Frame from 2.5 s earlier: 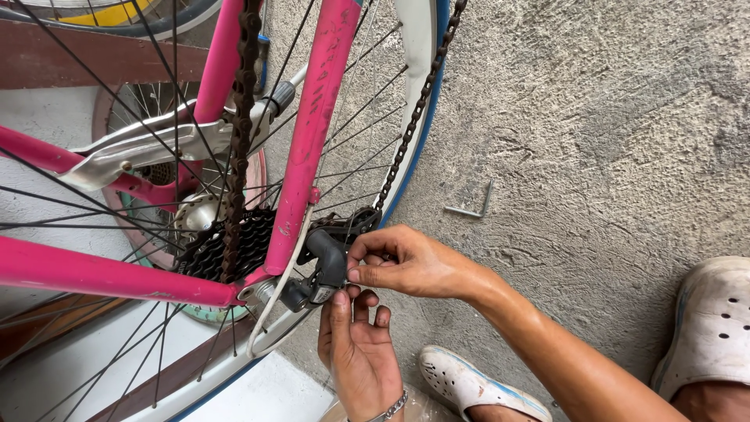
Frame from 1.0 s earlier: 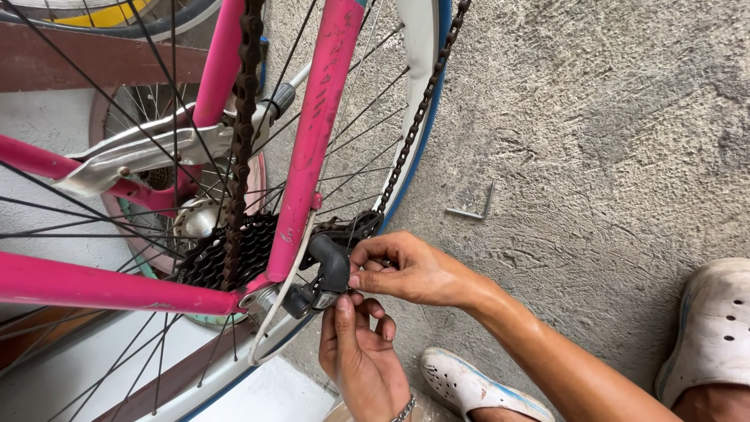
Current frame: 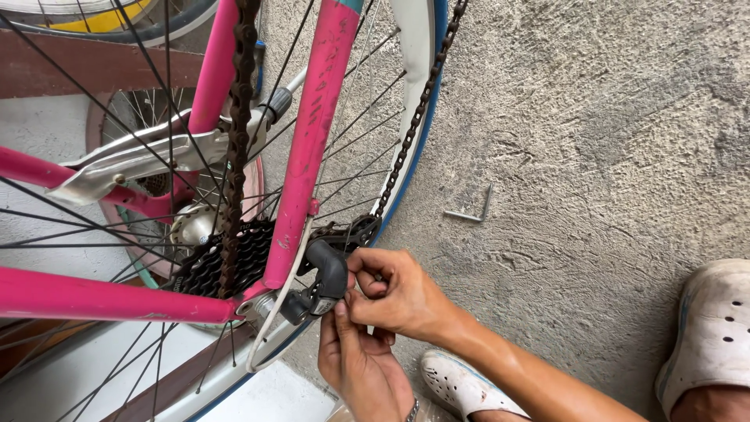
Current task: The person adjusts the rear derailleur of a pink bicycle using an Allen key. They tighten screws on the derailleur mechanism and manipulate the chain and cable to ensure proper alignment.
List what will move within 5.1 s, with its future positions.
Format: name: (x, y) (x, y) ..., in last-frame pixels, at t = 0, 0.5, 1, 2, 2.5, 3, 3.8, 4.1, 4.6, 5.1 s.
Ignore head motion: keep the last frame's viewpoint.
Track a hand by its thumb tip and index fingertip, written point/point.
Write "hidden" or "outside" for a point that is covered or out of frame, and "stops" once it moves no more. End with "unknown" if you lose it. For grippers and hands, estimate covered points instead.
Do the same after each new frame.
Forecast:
left hand: (341, 309)/(344, 294) (344, 310)/(345, 289) (341, 306)/(358, 295) (356, 301)/(361, 293) (350, 301)/(355, 286) (349, 307)/(357, 293) (346, 313)/(321, 278) (345, 303)/(312, 285) stops
right hand: (354, 298)/(357, 296) (354, 302)/(354, 296) (355, 300)/(355, 296) (355, 298)/(356, 294) (355, 295)/(357, 291) (361, 296)/(366, 297) (358, 296)/(362, 296) (359, 297)/(358, 295) (360, 294)/(362, 298) (386, 273)/(370, 268)

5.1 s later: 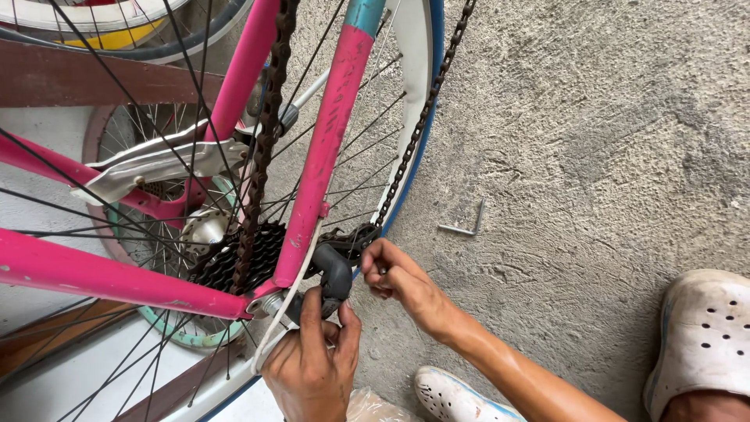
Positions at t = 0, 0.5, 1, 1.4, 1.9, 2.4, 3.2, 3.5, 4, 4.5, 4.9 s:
small metal bolt: (382, 271) (391, 280) (401, 289) (394, 304) (405, 304) (409, 310) (385, 306) (361, 300) (352, 297) hidden hidden
left hand: (341, 300)/(317, 288) (349, 305)/(318, 288) (349, 304)/(325, 282) (338, 311)/(328, 279) (343, 309)/(329, 279) (350, 305)/(323, 278) (351, 304)/(324, 278) (348, 303)/(321, 278) (343, 306)/(324, 276) (332, 309)/(325, 276) (328, 310)/(325, 275)
right hand: (382, 278)/(367, 273) (374, 293)/(378, 285) (406, 288)/(393, 281) (400, 302)/(388, 297) (410, 302)/(397, 298) (414, 314)/(407, 300) (388, 316)/(394, 301) (366, 311)/(364, 289) (354, 308)/(359, 288) (351, 305)/(352, 295) (350, 303)/(349, 299)

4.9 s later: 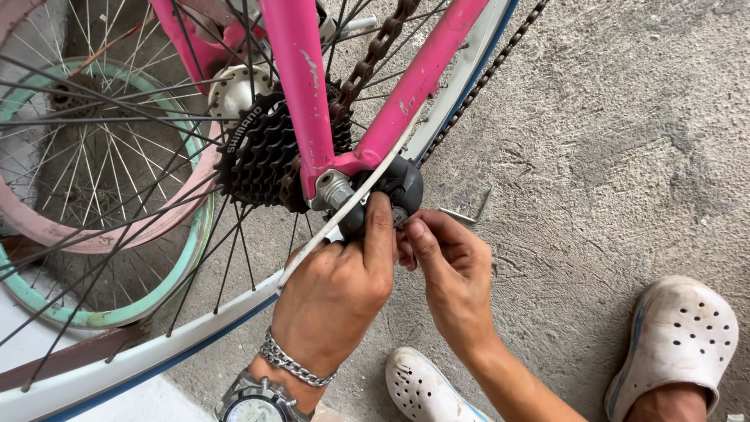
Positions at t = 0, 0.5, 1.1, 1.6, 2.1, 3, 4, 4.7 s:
left hand: (364, 243)/(380, 192) (386, 243)/(381, 195) (391, 244)/(382, 195) (380, 248)/(382, 197) (393, 247)/(380, 196) (391, 233)/(371, 199) (340, 286)/(305, 244) (352, 295)/(341, 286)
right hand: (411, 227)/(397, 230) (406, 230)/(399, 250) (404, 233)/(404, 234) (409, 224)/(397, 212) (404, 234)/(396, 222) (426, 219)/(419, 229) (418, 225)/(418, 232) (422, 225)/(409, 224)

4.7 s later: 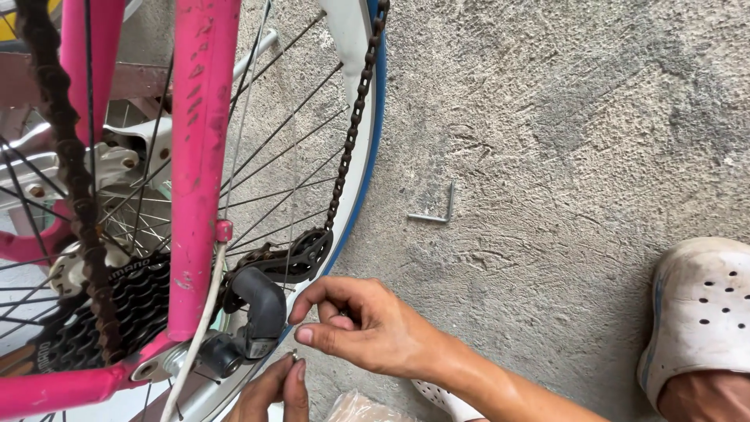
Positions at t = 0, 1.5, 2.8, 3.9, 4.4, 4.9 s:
left hand: (300, 366)/(290, 359) (296, 361)/(289, 352) (361, 288)/(362, 282) unknown
right hand: (298, 334)/(297, 324) (302, 329)/(303, 316) (281, 339)/(300, 336) (476, 129)/(492, 120) (408, 110)/(426, 98) (438, 188)/(444, 190)

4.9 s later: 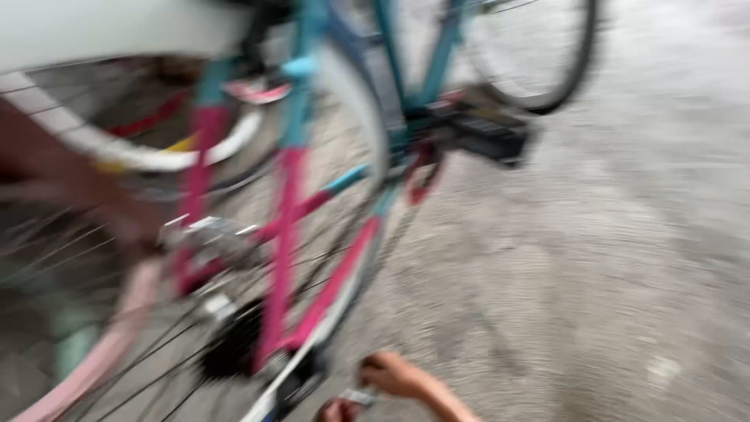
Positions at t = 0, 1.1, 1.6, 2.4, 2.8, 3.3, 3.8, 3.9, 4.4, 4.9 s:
silver L-shaped Allen key: hidden hidden hidden hidden hidden (359, 399) (377, 417) (375, 410) (353, 389) (351, 360)
small metal bolt: hidden (313, 408) hidden hidden hidden (323, 409) (327, 419) (328, 421) outside outside
left hand: (348, 403)/(348, 397) (315, 420)/(313, 404) (313, 420)/(309, 406) (312, 412)/(315, 399) (306, 417)/(312, 404) (323, 421)/(320, 409) (334, 421)/outside (343, 421)/(342, 421) outside outside
right hand: (365, 372)/(367, 377) (308, 410)/(302, 397) (308, 413)/(302, 400) (343, 373)/(343, 365) (365, 383)/(362, 378) (376, 406)/(379, 402) (387, 417)/(389, 412) (383, 411)/(386, 405) (356, 395)/(371, 408) (353, 346)/(369, 371)

